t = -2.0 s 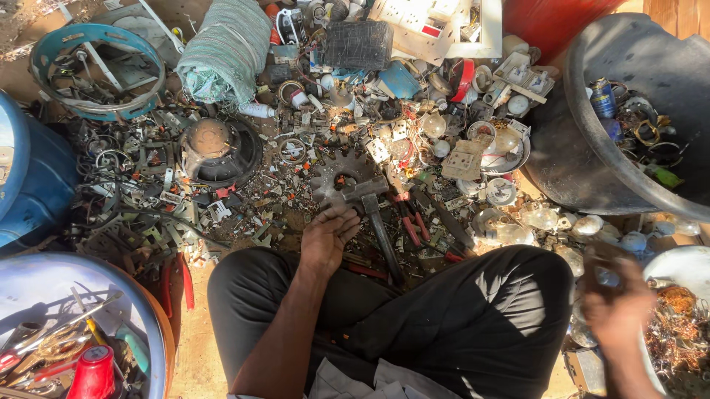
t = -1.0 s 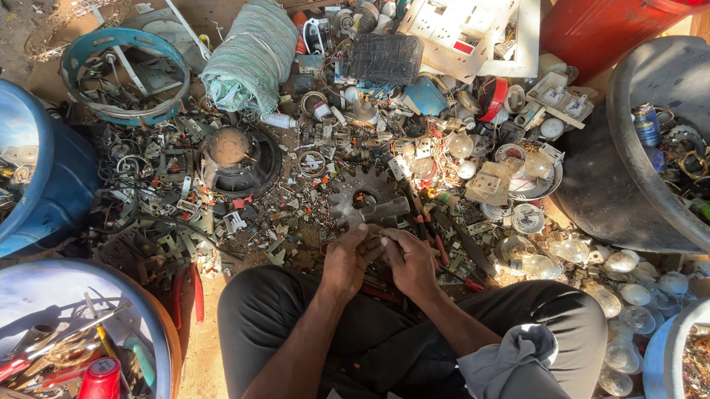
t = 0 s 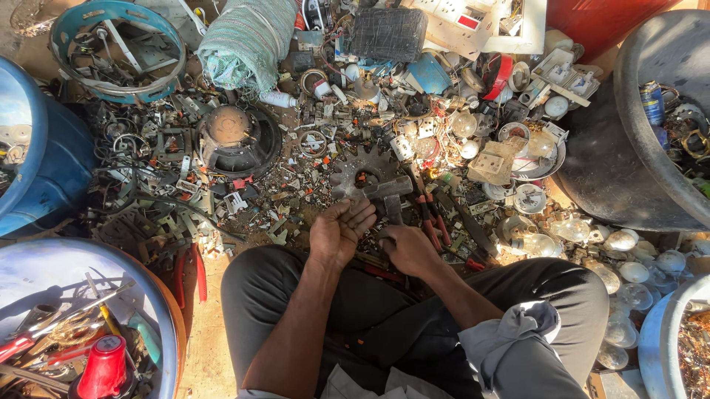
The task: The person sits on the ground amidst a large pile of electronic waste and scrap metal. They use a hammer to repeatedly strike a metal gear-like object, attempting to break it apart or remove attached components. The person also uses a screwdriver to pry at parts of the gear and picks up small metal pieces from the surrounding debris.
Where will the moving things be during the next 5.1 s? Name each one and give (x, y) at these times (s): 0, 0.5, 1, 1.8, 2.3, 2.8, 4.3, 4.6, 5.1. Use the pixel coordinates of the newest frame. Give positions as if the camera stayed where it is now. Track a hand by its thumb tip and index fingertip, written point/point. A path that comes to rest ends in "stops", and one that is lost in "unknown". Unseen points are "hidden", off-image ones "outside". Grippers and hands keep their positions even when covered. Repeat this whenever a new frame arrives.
small dark electrical component: (351, 213) (353, 208) (348, 198) (334, 193) (362, 202) stops
left hand: (343, 204)/(351, 201) (347, 205)/(355, 201) (340, 195)/(345, 191) (333, 187)/(338, 184) (357, 193)/(366, 192) (360, 194)/(369, 193) stops
right hand: (382, 241)/(381, 236) (396, 225)/(392, 218) (443, 205)/(444, 205) (383, 257)/(385, 254) (386, 221)/(376, 215) (387, 214)/(375, 213) (379, 219)/(380, 213) (379, 216)/(377, 216) (380, 219)/(381, 204)

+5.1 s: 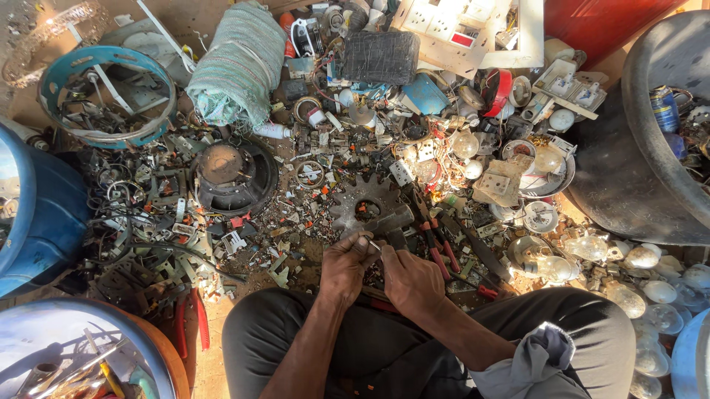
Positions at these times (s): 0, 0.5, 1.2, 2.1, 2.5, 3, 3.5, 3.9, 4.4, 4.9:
steel hammer: (397, 241) (399, 249) (402, 256) (387, 244) (389, 241) (391, 247) (410, 246) (396, 240) (390, 238) (398, 236)
small dark electrical component: (366, 239) (340, 233) (343, 234) (339, 232) (341, 231) (339, 238) stops
left hand: (363, 238)/(370, 237) (340, 230)/(346, 229) (343, 233)/(342, 230) (348, 243)/(336, 231) (348, 240)/(345, 240) stops
right hand: (385, 261)/(384, 245) (386, 279)/(381, 264) (392, 271)/(398, 264) (388, 271)/(398, 240) (392, 271)/(402, 239) (389, 268)/(399, 241) (400, 266)/(406, 248) (390, 259)/(398, 251) (388, 260)/(398, 256) (397, 256)/(408, 255)

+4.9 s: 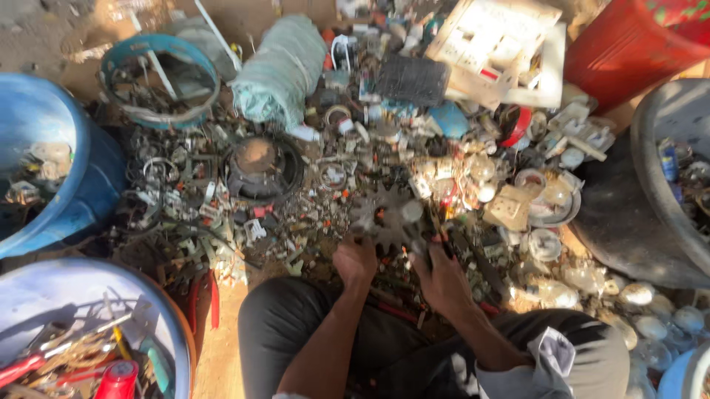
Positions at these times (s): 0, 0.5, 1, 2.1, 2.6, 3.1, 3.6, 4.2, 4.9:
steel hammer: (415, 237) (409, 245) (411, 238) (418, 232) (427, 246) (423, 237) (425, 233) (433, 247) (433, 247)
small dark electrical component: (358, 238) (358, 242) (360, 238) (359, 234) (359, 237) (345, 228) (349, 233) (343, 225) (343, 226)
left hand: (364, 236)/(360, 235) (366, 237)/(362, 239) (365, 237)/(362, 235) (366, 235)/(363, 234) (365, 234)/(363, 232) (356, 225)/(356, 224) (358, 229)/(357, 230) (352, 219)/(354, 223) (353, 220)/(355, 223)
right hand: (414, 255)/(423, 256) (407, 260)/(419, 262) (408, 255)/(419, 254) (413, 250)/(420, 249) (421, 253)/(416, 263) (412, 240)/(412, 250) (413, 243)/(430, 233) (392, 225)/(385, 221) (390, 223)/(385, 213)

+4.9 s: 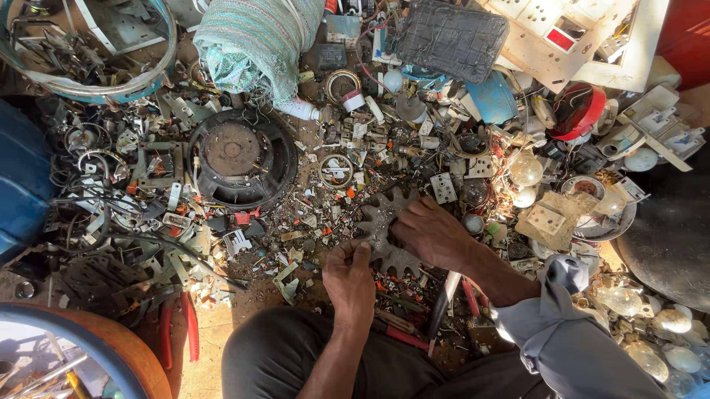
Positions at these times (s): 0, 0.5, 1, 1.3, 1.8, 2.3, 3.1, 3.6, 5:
steel hammer: (453, 277) (453, 277) (453, 277) (461, 269) (488, 268) (446, 277) (460, 288) (451, 278) (410, 267)
small dark electrical component: (351, 252) (368, 253) stops
left hand: (363, 246)/(366, 247) (378, 253)/(379, 254) (374, 257)/(374, 253) (370, 255)/(369, 247) (371, 254)/(371, 253) (370, 252)/(371, 256) (371, 251)/(373, 251) stops
right hand: (406, 243)/(402, 232) (670, 334)/(687, 323) (683, 382)/(682, 366) (444, 288)/(473, 267) (472, 273)/(469, 281) (432, 295)/(438, 291) (445, 302)/(452, 286) (433, 291)/(444, 281) (414, 284)/(433, 284)

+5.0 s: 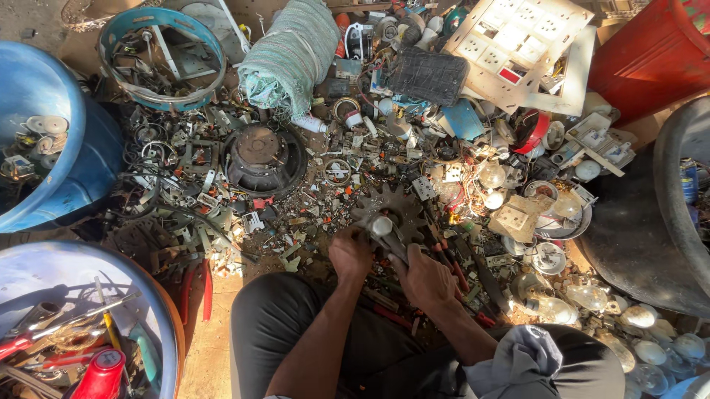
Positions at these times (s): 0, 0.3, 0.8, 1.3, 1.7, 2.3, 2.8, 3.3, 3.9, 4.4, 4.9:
steel hammer: (394, 245) (416, 243) (416, 258) (416, 258) (416, 258) (411, 259) (402, 250) (402, 250) (399, 248) (403, 248) (408, 252)
small dark electrical component: (358, 235) (360, 234) (397, 248) (419, 282) (403, 272) (365, 245) (363, 243) (366, 245) (364, 243) (365, 243) (350, 239)
left hand: (362, 233)/(364, 234) (361, 232)/(362, 229) (391, 257)/(395, 248) (409, 284)/(414, 276) (400, 274)/(398, 271) (370, 244)/(373, 245) (368, 241)/(368, 242) (369, 242)/(371, 244) (368, 242)/(370, 244) (369, 243)/(370, 249) (352, 237)/(357, 240)
right hand: (397, 259)/(414, 262) (413, 247)/(412, 262) (415, 256)/(411, 248) (429, 272)/(421, 271) (415, 273)/(410, 267) (420, 260)/(426, 254) (405, 279)/(418, 253) (404, 280)/(416, 254) (402, 279)/(414, 254) (404, 275)/(413, 253) (404, 268)/(413, 250)

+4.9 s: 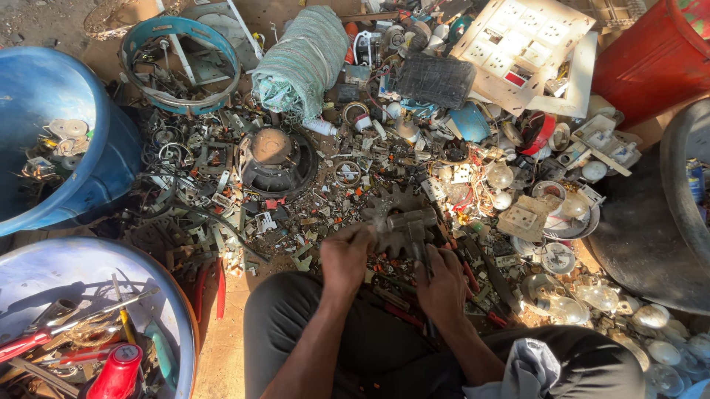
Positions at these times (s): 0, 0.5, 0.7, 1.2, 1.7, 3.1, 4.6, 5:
steel hammer: (418, 246) (400, 223) (400, 223) (416, 247) (428, 251) stops
small dark electrical component: (362, 232) (279, 204) (280, 204) (328, 207) (406, 250) (457, 346) hidden hidden
left hand: (364, 230)/(368, 233) (276, 198)/(283, 198) (276, 196)/(283, 196) (333, 203)/(341, 199) (405, 248)/(415, 249) (445, 369)/(454, 358) (372, 238)/(371, 227) (386, 248)/(379, 235)
right hand: (415, 261)/(423, 244) (323, 214)/(309, 205) (320, 215)/(314, 208) (416, 235)/(411, 234) outside (461, 342)/(458, 331) unknown

